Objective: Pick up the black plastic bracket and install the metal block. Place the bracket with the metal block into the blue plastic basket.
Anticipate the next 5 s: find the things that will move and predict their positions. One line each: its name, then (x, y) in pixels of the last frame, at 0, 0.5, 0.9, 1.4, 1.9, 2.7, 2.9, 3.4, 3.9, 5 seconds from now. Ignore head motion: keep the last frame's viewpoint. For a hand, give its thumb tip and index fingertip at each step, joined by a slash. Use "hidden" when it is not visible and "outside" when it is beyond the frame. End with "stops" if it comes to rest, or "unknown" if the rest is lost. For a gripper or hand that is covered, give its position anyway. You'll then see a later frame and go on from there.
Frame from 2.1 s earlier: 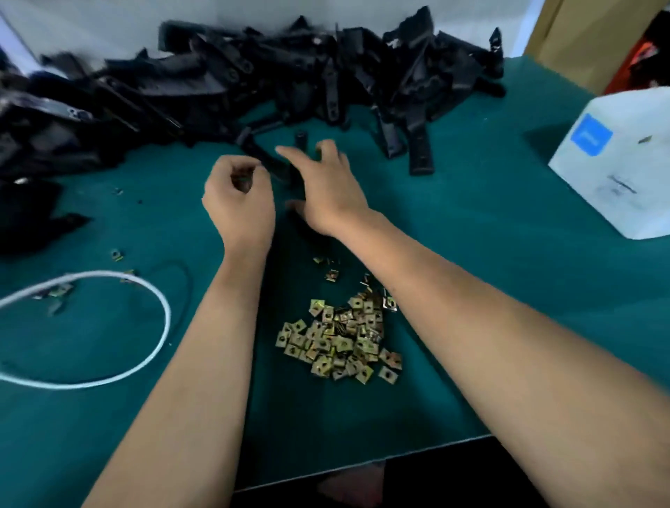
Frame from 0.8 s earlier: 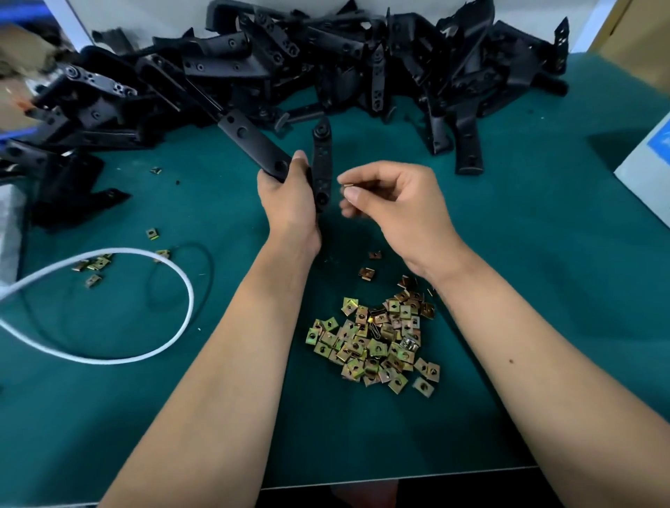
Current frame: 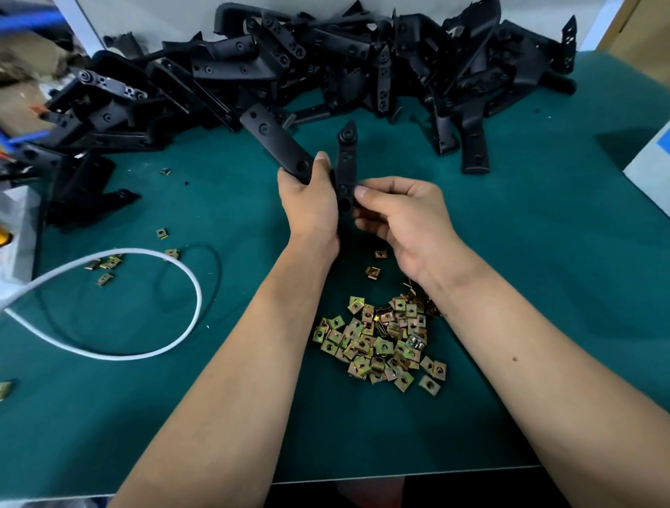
black angled plastic bracket: (309, 170) (304, 173) (306, 175) (306, 175) (300, 173) (313, 174) (318, 174) (325, 177) (333, 181) outside
small brass metal clip: (356, 192) (352, 191) (356, 191) (348, 195) (342, 195) (346, 199) (350, 201) (352, 207) (355, 218) hidden
small brass metal clip: (381, 253) (381, 253) (381, 253) (381, 253) (377, 254) (370, 177) (372, 173) (373, 176) (369, 188) hidden
left hand: (320, 160)/(316, 173) (316, 162)/(314, 175) (311, 161)/(310, 174) (309, 160)/(306, 175) (305, 159)/(303, 172) (326, 162)/(320, 174) (330, 162)/(322, 174) (339, 165)/(330, 173) (335, 170)/(322, 178) outside
right hand: (354, 196)/(357, 192) (355, 195)/(357, 189) (356, 197)/(363, 184) (349, 196)/(358, 174) (373, 263)/(369, 246) (372, 186)/(375, 176) (375, 182)/(377, 175) (374, 186)/(387, 173) (371, 197)/(378, 185) outside

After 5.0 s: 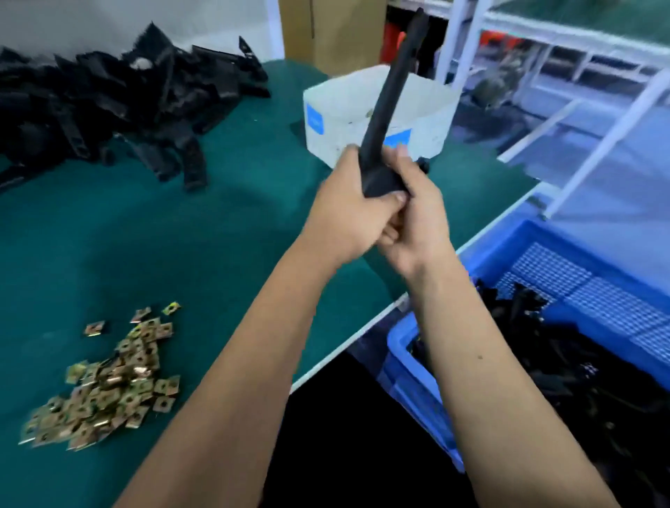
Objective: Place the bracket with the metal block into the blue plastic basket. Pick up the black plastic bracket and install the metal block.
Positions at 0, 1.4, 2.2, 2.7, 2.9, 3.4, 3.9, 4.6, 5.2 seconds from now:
black angled plastic bracket: (188, 152) (188, 152) (120, 160) (139, 162) (10, 240) (35, 237) (69, 256) (66, 254) (55, 253)
black angled plastic bracket: hidden hidden (40, 183) outside stops
small brass metal clip: (95, 329) (95, 329) (95, 329) (95, 329) (95, 329) (91, 299) (102, 231) (113, 246) (115, 232)
left hand: (398, 196)/(379, 169) (430, 165)/(435, 144) outside outside outside (72, 241)/(33, 246) (116, 267)/(81, 255) (95, 266)/(65, 249) (37, 233)/(45, 249)
right hand: (393, 152)/(363, 157) (479, 161)/(480, 167) (89, 208)/(90, 199) (128, 170)/(113, 179) (40, 235)/(14, 228) (91, 309)/(90, 296) (112, 228)/(91, 227) (106, 242)/(112, 247) (124, 227)/(112, 233)

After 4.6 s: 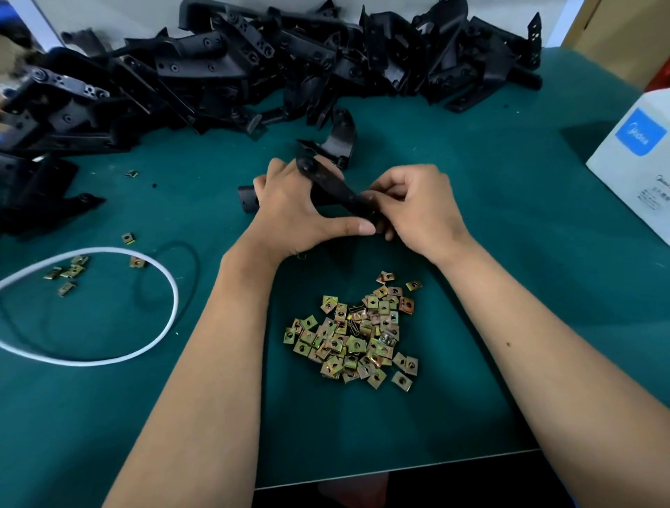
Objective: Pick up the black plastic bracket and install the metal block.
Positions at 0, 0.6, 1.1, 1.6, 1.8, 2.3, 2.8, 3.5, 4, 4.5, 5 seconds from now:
black angled plastic bracket: (322, 192) (317, 188) (313, 189) (315, 191) (316, 191) (319, 193) (310, 190) (309, 188) (317, 190) (327, 193) (330, 191)
small brass metal clip: (371, 201) (376, 188) (354, 187) (357, 189) (360, 192) (354, 198) (341, 184) (338, 190) (352, 200) (366, 207) (370, 209)
small brass metal clip: hidden (362, 205) (362, 205) (362, 205) (362, 205) (362, 205) (362, 205) (360, 205) (376, 165) (367, 170) (366, 174)
left hand: (374, 219)/(340, 191) (337, 170)/(325, 184) (332, 165)/(322, 189) (339, 167)/(302, 201) (343, 169)/(304, 200) (345, 168)/(310, 200) (326, 158)/(300, 198) (321, 165)/(303, 191) (337, 172)/(321, 191) (351, 177)/(335, 188) (357, 180)/(342, 188)
right hand: (366, 196)/(369, 202) (384, 187)/(376, 189) (359, 186)/(361, 183) (363, 186)/(367, 174) (366, 190)/(371, 172) (362, 195)/(369, 185) (386, 179)/(373, 168) (370, 207)/(365, 196) (376, 163)/(378, 170) (370, 174)/(368, 162) (372, 172)/(371, 160)

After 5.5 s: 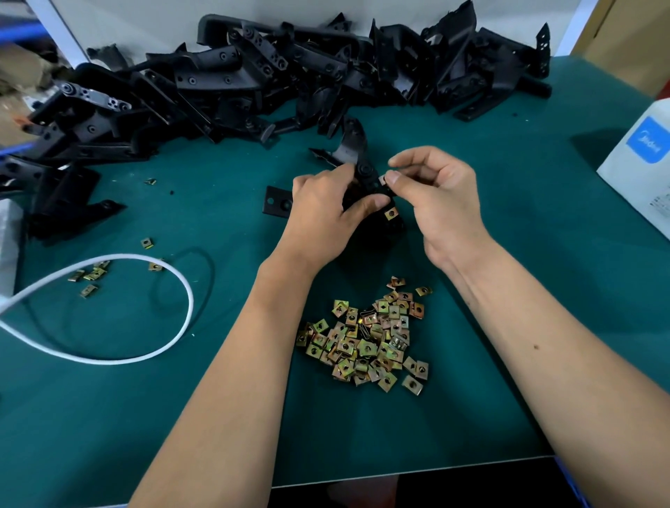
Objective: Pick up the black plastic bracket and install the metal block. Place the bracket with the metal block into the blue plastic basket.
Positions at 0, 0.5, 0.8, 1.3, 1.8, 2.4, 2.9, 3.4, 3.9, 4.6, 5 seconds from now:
black angled plastic bracket: (351, 199) (354, 196) (352, 197) (352, 198) (343, 199) (350, 197) (482, 172) outside outside hidden hidden
small brass metal clip: (392, 214) (390, 210) (384, 205) (374, 195) (364, 186) (371, 193) (516, 178) hidden hidden hidden hidden
small brass metal clip: (383, 180) (376, 181) (369, 180) (362, 180) (339, 170) (349, 172) (526, 143) outside hidden hidden hidden
left hand: (386, 191)/(351, 199) (380, 187)/(354, 192) (385, 195)/(356, 182) (385, 191)/(350, 188) (335, 167)/(321, 192) (349, 170)/(329, 192) (500, 138)/(457, 154) outside outside (483, 157)/(474, 176) (289, 162)/(294, 173)
right hand: (387, 180)/(391, 165) (381, 180)/(384, 167) (392, 162)/(380, 188) (384, 165)/(367, 171) (364, 205)/(365, 183) (359, 206)/(378, 202) (498, 181)/(530, 198) outside outside (486, 214)/(487, 193) (314, 182)/(318, 149)

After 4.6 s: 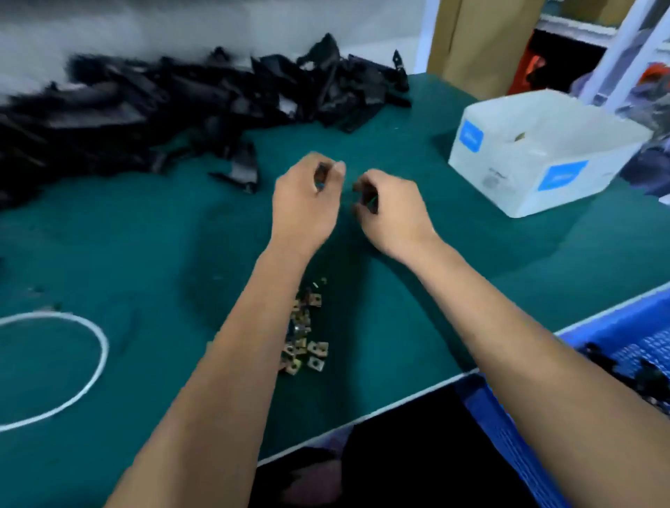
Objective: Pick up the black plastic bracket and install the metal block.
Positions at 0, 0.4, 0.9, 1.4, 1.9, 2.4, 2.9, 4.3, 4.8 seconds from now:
black angled plastic bracket: (242, 168) (235, 161) (215, 168) (160, 208) (164, 208) (177, 207) (196, 206) (206, 206) (214, 208)
small brass metal clip: hidden (257, 318) (257, 318) (251, 319) (237, 283) (247, 233) (258, 202) (244, 215) (242, 214)
small brass metal clip: hidden hidden hidden hidden (224, 288) (242, 239) (255, 230) hidden hidden
left hand: (337, 164)/(336, 180) (173, 190)/(181, 199) (194, 169)/(222, 194) (153, 190)/(158, 196) (154, 182)/(157, 192) (196, 182)/(167, 182) (213, 187)/(201, 185) (224, 191)/(213, 185) (231, 191)/(216, 187)
right hand: (357, 210)/(356, 192) (208, 206)/(208, 174) (223, 166)/(223, 170) (233, 321)/(224, 305) (218, 269)/(222, 266) (240, 230)/(233, 228) (250, 201)/(252, 198) (239, 217)/(264, 200) (239, 217)/(269, 203)

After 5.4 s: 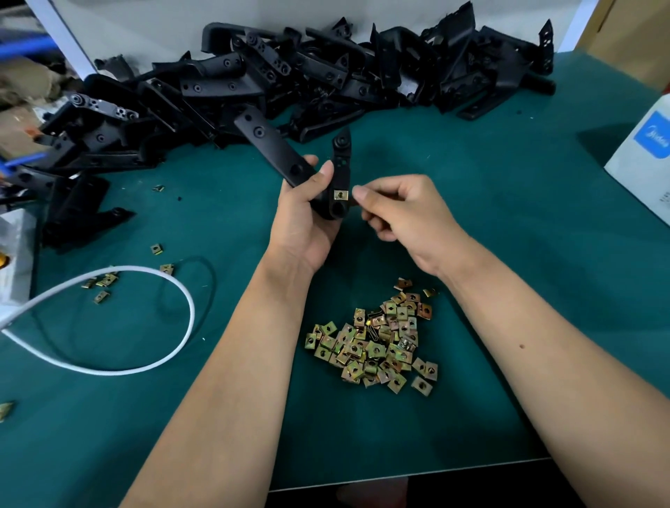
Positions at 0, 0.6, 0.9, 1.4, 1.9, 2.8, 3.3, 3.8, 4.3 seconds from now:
black angled plastic bracket: (309, 183) (306, 186) (309, 185) (289, 182) (306, 190) (314, 191) (320, 191) (329, 193) (339, 186)
small brass metal clip: (340, 195) (340, 198) (341, 193) (324, 190) (335, 204) (341, 207) (347, 207) (357, 213) (368, 203)
small brass metal clip: hidden hidden hidden (372, 218) (369, 183) (364, 177) (366, 177) (365, 180) hidden
left hand: (334, 171)/(321, 164) (335, 175)/(316, 165) (339, 170)/(321, 167) (315, 165)/(300, 173) (334, 171)/(322, 174) (342, 173)/(335, 176) (346, 172)/(337, 175) (356, 179)/(341, 173) (356, 184)/(338, 165)
right hand: (356, 192)/(352, 204) (344, 199)/(347, 212) (351, 190)/(348, 207) (368, 221)/(367, 215) (375, 189)/(372, 180) (372, 181)/(367, 182) (370, 181)/(368, 188) (369, 183)/(371, 193) (379, 170)/(371, 183)

